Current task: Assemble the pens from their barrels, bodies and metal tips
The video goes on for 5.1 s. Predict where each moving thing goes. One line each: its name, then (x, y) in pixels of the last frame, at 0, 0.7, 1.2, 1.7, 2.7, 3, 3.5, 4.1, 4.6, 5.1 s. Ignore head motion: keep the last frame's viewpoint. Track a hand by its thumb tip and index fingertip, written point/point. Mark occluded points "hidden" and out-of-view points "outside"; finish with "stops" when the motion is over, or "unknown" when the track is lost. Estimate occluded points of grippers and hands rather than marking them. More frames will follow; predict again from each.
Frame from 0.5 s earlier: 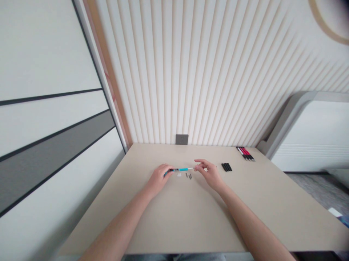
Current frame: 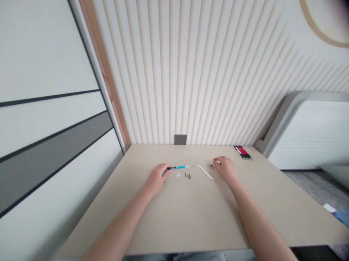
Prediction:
black pen grip: hidden hidden hidden hidden (205, 159) (199, 162) (195, 163) (192, 171) (191, 169) (193, 171)
right hand: (215, 160)/(213, 160) (210, 162)/(207, 162) (214, 161)/(211, 161) (222, 165)/(221, 167) (207, 157)/(207, 156) (202, 160)/(205, 161) (198, 164)/(199, 162) (195, 164)/(196, 180) (192, 172)/(189, 171) (196, 165)/(194, 182)

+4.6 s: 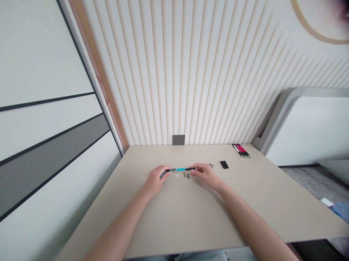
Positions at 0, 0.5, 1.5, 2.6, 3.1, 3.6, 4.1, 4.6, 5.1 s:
metal pen tip: hidden hidden hidden hidden hidden hidden (207, 162) (194, 165) (193, 168)
right hand: (191, 172)/(188, 171) (195, 165)/(193, 182) (194, 168)/(196, 180) (193, 169)/(194, 179) (192, 173)/(191, 179) (210, 162)/(209, 160) (207, 161)/(206, 162) (195, 166)/(194, 165) (194, 166)/(192, 171)

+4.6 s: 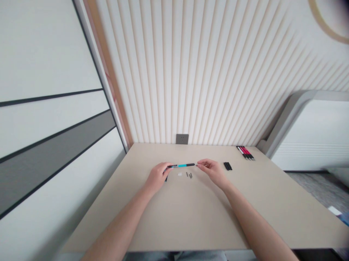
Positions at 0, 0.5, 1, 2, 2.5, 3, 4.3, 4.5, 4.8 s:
right hand: (198, 165)/(197, 164) (197, 165)/(194, 170) (197, 167)/(198, 175) (196, 169)/(197, 177) (193, 174)/(191, 174) (196, 168)/(193, 169) (194, 170)/(191, 168) (195, 169)/(192, 168) (192, 174)/(188, 173)

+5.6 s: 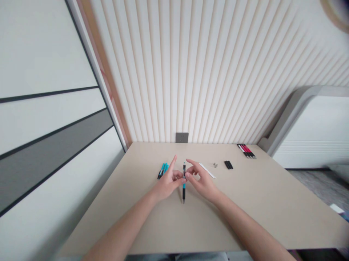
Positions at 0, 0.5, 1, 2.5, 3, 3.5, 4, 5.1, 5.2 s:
teal and black pen: (184, 183) (187, 178) (191, 173) (236, 150) (239, 148) stops
left hand: (186, 179)/(175, 157) (191, 186)/(182, 162) (191, 192)/(183, 164) (179, 177)/(184, 177) (181, 181)/(186, 182) stops
right hand: (187, 174)/(186, 161) (188, 173)/(189, 158) (190, 171)/(191, 157) (239, 154)/(240, 158) (244, 155)/(245, 157) (244, 153)/(245, 155) (246, 153)/(246, 155) (244, 154)/(243, 152) (244, 154)/(243, 152)

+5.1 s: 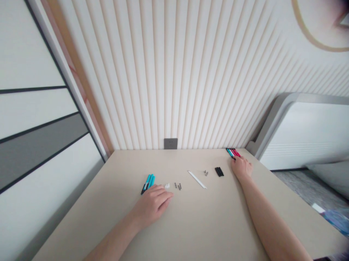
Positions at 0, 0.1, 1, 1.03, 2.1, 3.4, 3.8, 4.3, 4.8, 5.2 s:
teal pen barrel: (146, 184) (146, 184) (146, 184) (146, 184) (143, 182) (167, 195) (165, 188) (167, 191) (166, 193) (166, 194)
left hand: (170, 198)/(174, 199) (170, 198)/(174, 199) (150, 183)/(152, 182) (149, 183)/(152, 182) (144, 183)/(144, 180) (163, 193)/(169, 191) (163, 188)/(167, 186) (165, 192)/(169, 190) (166, 193)/(170, 190) (168, 194)/(170, 189)
right hand: (234, 159)/(234, 157) (234, 160)/(234, 157) (205, 159)/(201, 156) (203, 160)/(198, 158) (180, 189)/(177, 186) (177, 189)/(175, 190) (179, 187)/(176, 188) (178, 190)/(174, 187) (177, 193)/(172, 190) (178, 191)/(174, 190)

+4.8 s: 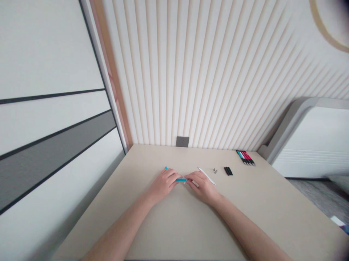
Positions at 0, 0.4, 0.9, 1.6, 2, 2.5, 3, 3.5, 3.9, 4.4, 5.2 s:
teal pen barrel: (180, 180) (180, 181) (186, 174) (183, 175) (182, 175) (182, 175) (183, 176) (183, 177) (183, 177) (183, 174) (182, 172)
white pen refill: (207, 176) (207, 176) (207, 176) (207, 176) (207, 176) (203, 172) (203, 172) (204, 169) (205, 166) (201, 167) (200, 167)
left hand: (178, 182)/(182, 180) (180, 183)/(182, 179) (179, 181)/(179, 178) (177, 177)/(178, 177) (176, 179)/(177, 178) (176, 178)/(177, 178) (175, 179)/(177, 179) (176, 179)/(177, 179) (176, 179)/(177, 180) (176, 178)/(177, 178) (175, 176)/(177, 176)
right hand: (188, 182)/(185, 180) (190, 181)/(186, 180) (194, 178)/(191, 176) (195, 176)/(192, 171) (204, 173)/(202, 172) (203, 175)/(201, 176) (202, 174)/(202, 177) (203, 171)/(203, 175) (205, 165)/(201, 166) (205, 165)/(204, 167) (205, 165)/(204, 166)

